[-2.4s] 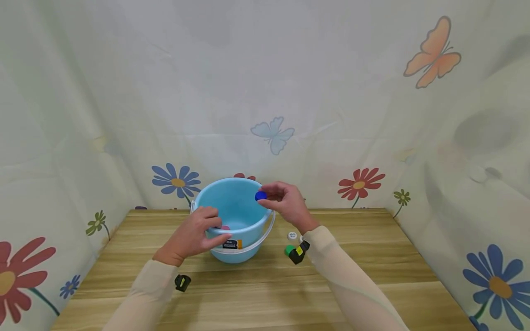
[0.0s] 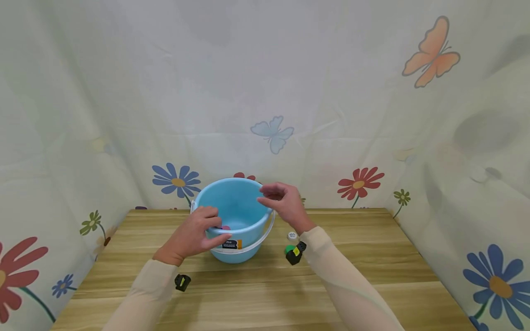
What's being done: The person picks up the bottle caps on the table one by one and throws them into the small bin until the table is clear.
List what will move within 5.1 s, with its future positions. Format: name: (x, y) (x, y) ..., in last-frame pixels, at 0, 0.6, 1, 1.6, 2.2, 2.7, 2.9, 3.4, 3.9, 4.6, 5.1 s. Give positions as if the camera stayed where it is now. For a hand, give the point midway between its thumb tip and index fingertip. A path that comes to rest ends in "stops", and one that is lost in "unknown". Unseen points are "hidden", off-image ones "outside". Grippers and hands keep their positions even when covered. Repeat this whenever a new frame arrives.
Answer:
right hand: (255, 193) (262, 194) (269, 195) (277, 198) (284, 203) (288, 207) (288, 208) (290, 212) (293, 217) (294, 225) (296, 227)

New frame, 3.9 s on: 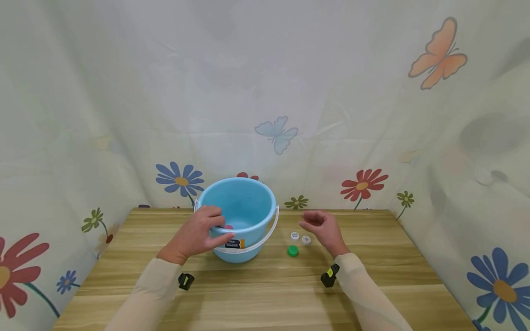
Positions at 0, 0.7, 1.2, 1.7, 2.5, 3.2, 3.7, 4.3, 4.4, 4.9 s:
right hand: (296, 217) (297, 226) (299, 228) (298, 230) (297, 234) stops

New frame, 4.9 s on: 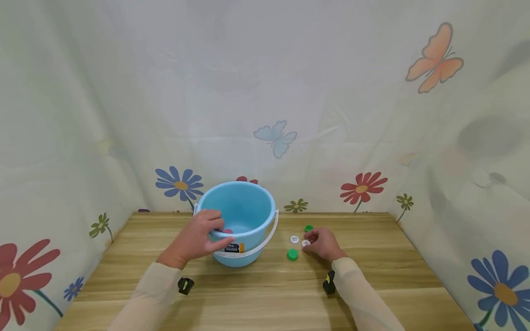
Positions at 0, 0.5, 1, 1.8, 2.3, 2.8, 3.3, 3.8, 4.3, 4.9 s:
white bottle cap: (306, 243) (305, 244) (305, 243) (308, 234) (307, 227) (306, 221) (301, 214) (300, 212) (296, 208) (288, 205)
right hand: (298, 241) (298, 242) (297, 241) (300, 233) (299, 225) (298, 219) (295, 213) (293, 210) (289, 206) (281, 203)

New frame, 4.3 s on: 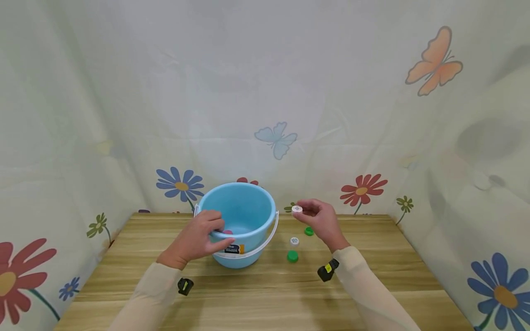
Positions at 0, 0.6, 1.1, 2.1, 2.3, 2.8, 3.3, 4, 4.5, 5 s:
white bottle cap: (296, 210) (289, 206) (280, 203) (266, 200) (264, 200) (262, 200) (261, 199) (258, 203) hidden hidden
right hand: (290, 208) (282, 204) (273, 201) (260, 198) (257, 198) (256, 198) (255, 198) (253, 197) (255, 196) (262, 197)

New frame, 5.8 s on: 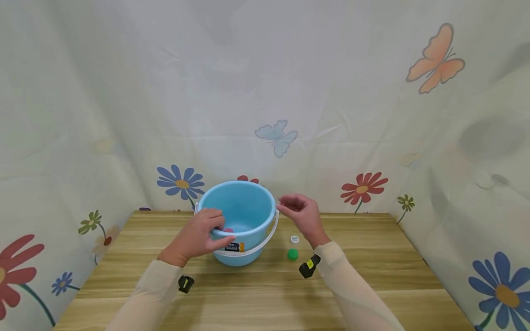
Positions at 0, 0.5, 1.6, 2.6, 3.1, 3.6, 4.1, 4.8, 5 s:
right hand: (274, 201) (279, 209) (282, 228) (282, 236) (283, 239) (284, 243) (285, 246) (284, 250) (284, 250)

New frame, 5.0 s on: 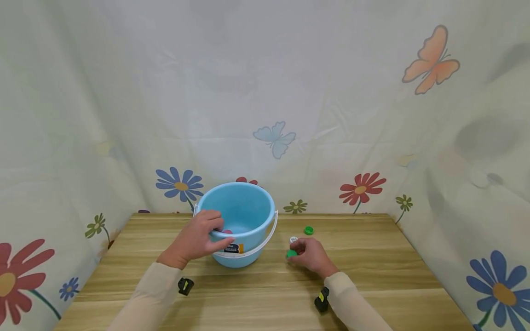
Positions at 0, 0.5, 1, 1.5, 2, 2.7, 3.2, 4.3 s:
green bottle cap: (291, 254) (291, 255) (292, 254) (292, 255) (292, 254) (292, 254) (293, 251) (292, 232)
right hand: (284, 251) (284, 252) (284, 252) (284, 252) (284, 253) (285, 253) (285, 248) (285, 230)

